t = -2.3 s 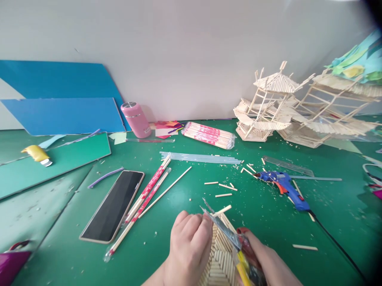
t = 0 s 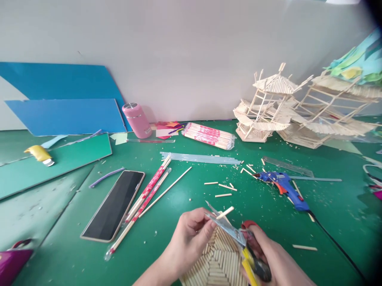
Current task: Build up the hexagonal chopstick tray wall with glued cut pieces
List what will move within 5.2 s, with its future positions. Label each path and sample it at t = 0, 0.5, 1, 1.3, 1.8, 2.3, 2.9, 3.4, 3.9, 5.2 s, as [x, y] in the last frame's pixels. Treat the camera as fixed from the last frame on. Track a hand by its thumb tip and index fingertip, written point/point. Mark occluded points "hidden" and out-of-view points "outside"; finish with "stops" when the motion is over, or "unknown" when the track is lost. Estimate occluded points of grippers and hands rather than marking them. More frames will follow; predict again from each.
scissors with red and yellow handles: [245, 245] [246, 245] [247, 246] [246, 245] [246, 245] [249, 248] [275, 217] [277, 214] stops
cut chopstick piece: [218, 218] [219, 218] [219, 221] [218, 218] [219, 218] [220, 227] [220, 215] [217, 217] [217, 217] [213, 211]
left hand: [219, 222]/[221, 229] [220, 223]/[221, 231] [218, 226]/[220, 234] [219, 223]/[221, 228] [218, 223]/[221, 229] [213, 228]/[214, 236] [214, 220]/[219, 224] [212, 223]/[217, 221] [211, 225]/[216, 226] [216, 215]/[221, 210]
right hand: [251, 272]/[240, 233] [252, 271]/[240, 235] [253, 272]/[240, 235] [253, 272]/[239, 238] [252, 272]/[241, 236] [253, 272]/[243, 234] [281, 230]/[283, 213] [225, 217]/[223, 226] [226, 220]/[224, 231] [236, 202]/[228, 198]

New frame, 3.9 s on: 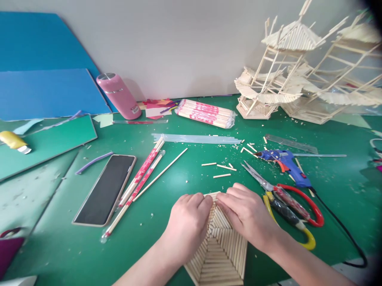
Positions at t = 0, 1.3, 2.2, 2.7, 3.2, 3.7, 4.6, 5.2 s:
cut chopstick piece: [214, 199] [210, 194] [212, 194] [213, 194] [204, 199] [201, 198] stops
left hand: [207, 207]/[213, 207] [213, 198]/[218, 192] [196, 184]/[203, 180] [210, 197]/[215, 202] [197, 202]/[191, 191] [197, 203]/[192, 204] [197, 203]/[194, 202] [192, 199]/[194, 204]
right hand: [224, 202]/[221, 211] [234, 182]/[226, 179] [236, 194]/[232, 180] [220, 200]/[212, 193] [221, 188]/[219, 190] [217, 197]/[214, 199] stops

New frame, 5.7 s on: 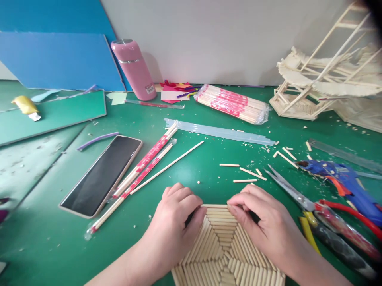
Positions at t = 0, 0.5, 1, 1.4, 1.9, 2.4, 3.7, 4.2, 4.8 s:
cut chopstick piece: [215, 207] [216, 207] [219, 206] [223, 206] [217, 208] [219, 211] hidden hidden hidden
blue hot glue gun: [342, 175] [342, 175] [342, 175] [342, 175] [342, 175] [342, 175] [340, 176] [276, 209] [275, 208]
left hand: [202, 205]/[205, 214] [202, 206]/[209, 210] [203, 206]/[210, 211] [203, 206]/[209, 211] [203, 206]/[208, 212] [210, 224]/[218, 219] [239, 250]/[241, 251] [238, 244]/[241, 245] [239, 243]/[240, 243]
right hand: [235, 206]/[230, 211] [235, 207]/[230, 213] [240, 203]/[232, 208] [252, 190]/[241, 193] [236, 209]/[231, 214] [237, 223]/[228, 221] [330, 209]/[320, 209] [274, 233]/[266, 210] [272, 235]/[266, 211]

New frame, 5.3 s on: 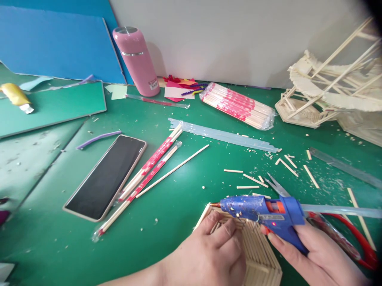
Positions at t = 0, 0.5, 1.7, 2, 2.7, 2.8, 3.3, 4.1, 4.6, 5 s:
blue hot glue gun: [275, 214] [275, 213] [276, 213] [277, 213] [283, 215] [284, 215] [289, 216] [302, 220] [310, 223] [315, 224]
left hand: [241, 248]/[243, 248] [242, 250]/[242, 250] [242, 248]/[240, 252] [243, 251]/[243, 248] [243, 251]/[244, 245] [243, 251]/[244, 246] [241, 252]/[243, 245] [241, 258]/[241, 251] stops
right hand: [269, 239]/[265, 219] [272, 232]/[266, 219] [271, 235]/[267, 219] [273, 237]/[268, 218] [282, 239]/[273, 220] [284, 238]/[277, 221] [286, 242]/[277, 219] [298, 249]/[287, 220] [304, 250]/[292, 219] [311, 253]/[299, 228]

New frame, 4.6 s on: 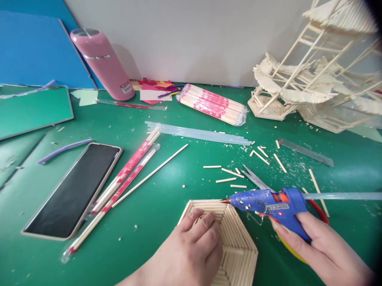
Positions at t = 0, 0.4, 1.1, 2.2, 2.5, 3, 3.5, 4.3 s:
cut chopstick piece: hidden hidden hidden hidden hidden [218, 234] [211, 238] [200, 203]
blue hot glue gun: [279, 205] [283, 205] [289, 207] [290, 206] [306, 193] [314, 169] [308, 173] [308, 173]
left hand: [218, 248]/[222, 243] [217, 247]/[222, 242] [217, 245]/[221, 243] [218, 251]/[222, 241] [219, 250]/[222, 241] [206, 239]/[212, 231] [204, 242]/[209, 249] [189, 211]/[187, 216]
right hand: [275, 230]/[266, 205] [281, 231]/[272, 211] [286, 233]/[278, 221] [287, 234]/[278, 221] [299, 220]/[293, 219] [314, 181]/[314, 179] [226, 245]/[213, 248] [219, 201]/[212, 205]

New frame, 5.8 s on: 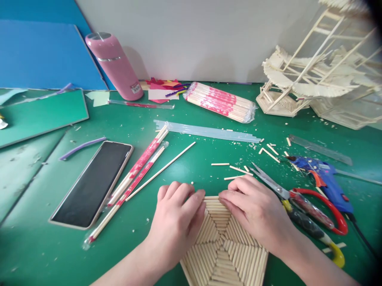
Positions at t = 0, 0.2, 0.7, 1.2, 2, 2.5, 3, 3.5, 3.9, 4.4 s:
cut chopstick piece: [212, 198] [212, 198] [220, 197] [221, 197] [221, 197] [222, 198] [217, 198] [219, 198] stops
right hand: [229, 197]/[221, 201] [228, 198]/[221, 201] [241, 192]/[231, 186] [245, 203]/[236, 196] [245, 202]/[237, 199] [242, 203]/[233, 191] [230, 197]/[223, 201] [237, 197]/[230, 203] [240, 205]/[229, 196] [233, 208]/[223, 193]

